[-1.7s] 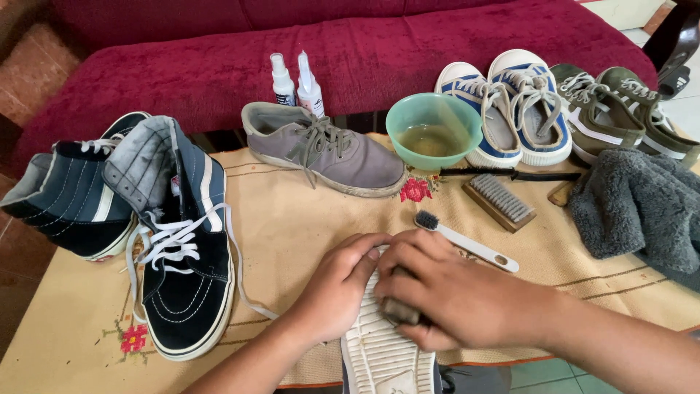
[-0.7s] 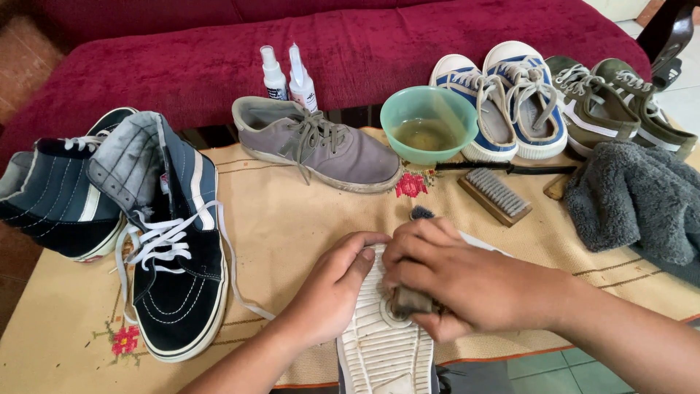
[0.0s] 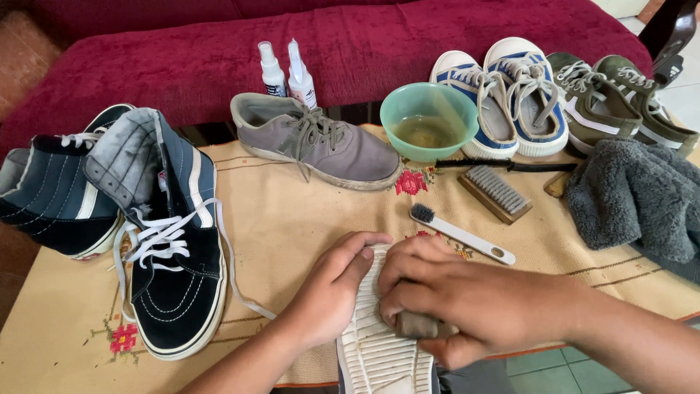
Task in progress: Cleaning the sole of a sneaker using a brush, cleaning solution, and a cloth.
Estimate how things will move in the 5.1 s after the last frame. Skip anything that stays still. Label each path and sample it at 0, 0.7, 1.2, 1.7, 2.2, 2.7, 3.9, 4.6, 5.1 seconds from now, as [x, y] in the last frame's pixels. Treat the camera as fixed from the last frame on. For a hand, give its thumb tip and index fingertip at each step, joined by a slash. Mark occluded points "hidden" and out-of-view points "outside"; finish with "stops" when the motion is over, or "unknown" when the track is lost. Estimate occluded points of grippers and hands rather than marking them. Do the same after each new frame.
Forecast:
wooden brush with dark bristles: [418, 324] [409, 342] [419, 311] [394, 307] [406, 338] [424, 311] [411, 336] [410, 322] [412, 327]
right hand: [409, 340]/[387, 316] [406, 357]/[375, 336] [417, 337]/[395, 313] [390, 326]/[376, 294] [410, 358]/[378, 331] [414, 339]/[401, 314] [412, 357]/[383, 333] [406, 337]/[383, 314] [402, 342]/[384, 325]

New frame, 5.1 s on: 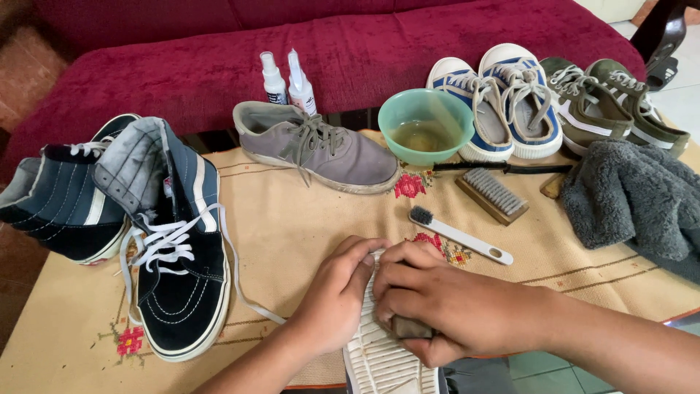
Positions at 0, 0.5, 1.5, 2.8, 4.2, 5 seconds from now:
gray-purple sneaker with white sole: [380, 350] [371, 358] [367, 352] [367, 354] [378, 348] [393, 333]
wooden brush with dark bristles: [411, 326] [406, 350] [410, 362] [417, 363] [436, 351] [430, 232]
right hand: [402, 342]/[384, 325] [396, 365]/[380, 342] [398, 383]/[381, 356] [403, 385]/[390, 358] [413, 370]/[402, 348] [443, 230]/[415, 223]

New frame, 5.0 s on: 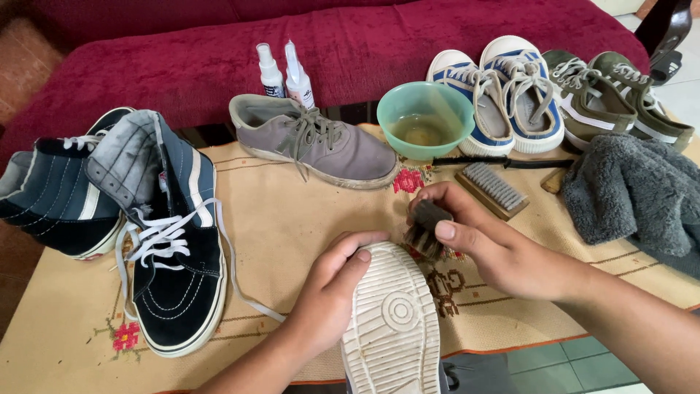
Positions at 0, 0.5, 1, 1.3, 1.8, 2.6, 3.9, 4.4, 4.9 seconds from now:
gray-purple sneaker with white sole: [390, 328] [393, 333] [361, 323] [375, 337] [360, 323] [393, 332] [388, 335] [385, 333] outside
wooden brush with dark bristles: [429, 227] [415, 260] [422, 301] [426, 326] [418, 279] [407, 212] [448, 203] stops
fluffy gray cloth: [632, 195] [632, 195] [632, 195] [632, 195] [632, 195] [632, 195] [625, 184] [643, 278] [344, 330]
left hand: [368, 253]/[388, 237] [362, 252]/[393, 253] [351, 245]/[390, 253] [354, 250]/[384, 255] [343, 250]/[371, 249] [356, 252]/[384, 256] [348, 250]/[379, 254] [346, 247]/[377, 251] [346, 248]/[374, 258]
right hand: [441, 224]/[414, 217] [419, 298]/[394, 244] [415, 381]/[379, 367] [410, 335]/[388, 311] [411, 393]/[390, 379] [400, 228]/[393, 198] [620, 197]/[673, 146] [636, 303]/[655, 223] [358, 353]/[357, 289]

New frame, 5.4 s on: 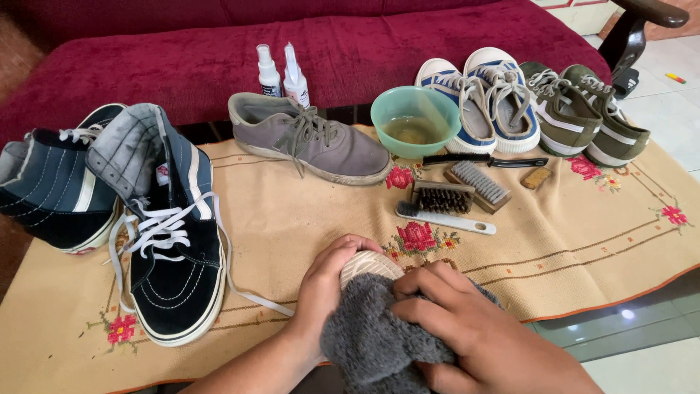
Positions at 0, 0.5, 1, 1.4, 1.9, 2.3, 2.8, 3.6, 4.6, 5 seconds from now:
gray-purple sneaker with white sole: [370, 268] [360, 260] [380, 363] [385, 358] [387, 348] [386, 340] [387, 330] [373, 364] [370, 323] [361, 329]
fluffy gray cloth: [377, 334] [360, 326] [347, 269] [337, 234] [316, 207] [308, 157] [448, 188] [331, 266] [370, 212] [342, 208]
left hand: [352, 247]/[377, 253] [347, 242]/[368, 246] [342, 238]/[362, 240] [339, 228]/[361, 226] [341, 224]/[366, 217] [344, 222]/[371, 212] [333, 227]/[370, 246] [325, 210]/[376, 203] [327, 218]/[321, 203] [311, 205]/[307, 197]
right hand: [409, 355]/[388, 318] [363, 353]/[382, 292] [350, 277]/[378, 244] [343, 242]/[370, 214] [322, 214]/[351, 179] [320, 167]/[346, 135] [475, 200]/[484, 126] [344, 283]/[358, 225] [355, 389]/[397, 267] outside/[380, 259]

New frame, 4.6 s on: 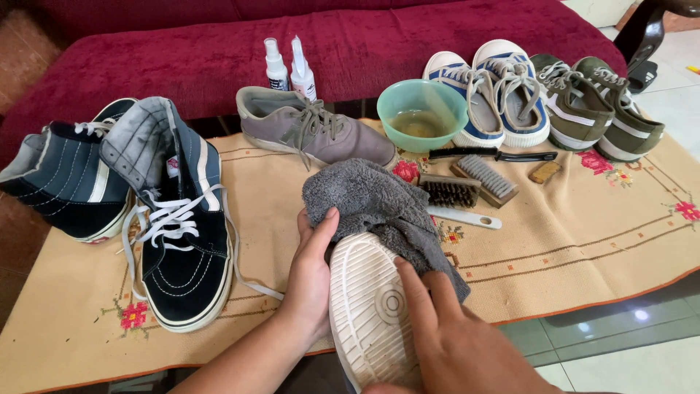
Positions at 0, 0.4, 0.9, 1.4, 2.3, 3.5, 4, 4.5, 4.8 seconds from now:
gray-purple sneaker with white sole: [374, 317] [365, 323] [467, 299] [412, 245] [375, 233] [355, 252] [348, 261] [352, 272] [350, 280]
fluffy gray cloth: [374, 208] [347, 202] [225, 178] [263, 174] [257, 181] stops
left hand: [332, 214]/[327, 200] [316, 201]/[313, 193] [227, 181]/[188, 189] [326, 195]/[329, 174] [340, 220]/[334, 173] [306, 191]/[317, 175] [336, 224]/[343, 184] [336, 218]/[322, 164] [352, 222]/[336, 170]
right hand: [360, 382]/[402, 263] outside/[384, 255] [450, 253]/[412, 170] [446, 230]/[409, 142] [404, 241]/[378, 178] [402, 246]/[393, 176] [390, 272]/[386, 195] [388, 275]/[368, 213] [434, 189]/[429, 182]

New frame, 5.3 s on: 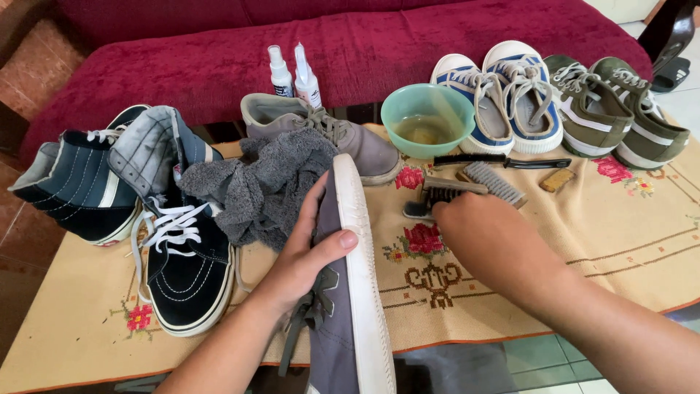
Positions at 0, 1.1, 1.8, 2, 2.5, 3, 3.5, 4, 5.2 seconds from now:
gray-purple sneaker with white sole: [348, 285] [344, 286] [344, 284] [347, 282] [349, 278] [347, 280] [348, 283] [372, 305] [352, 319]
white toothbrush-style brush: [421, 212] [433, 220] [433, 115] [418, 125] [458, 108] [458, 109] [446, 74] [407, 222] [386, 286]
left hand: [350, 234]/[330, 173] [341, 230]/[325, 163] [347, 228]/[335, 166] [348, 229]/[336, 167] [349, 229]/[337, 167] [343, 218]/[337, 168] [344, 219]/[341, 170] [367, 240]/[386, 213] [362, 238]/[371, 260]
right hand: [466, 228]/[461, 235] [453, 228]/[453, 227] [467, 120]/[458, 122] [444, 123]/[431, 129] [484, 100]/[484, 111] [489, 105]/[475, 111] [461, 65]/[484, 99] [418, 183]/[437, 212] [394, 238]/[403, 251]

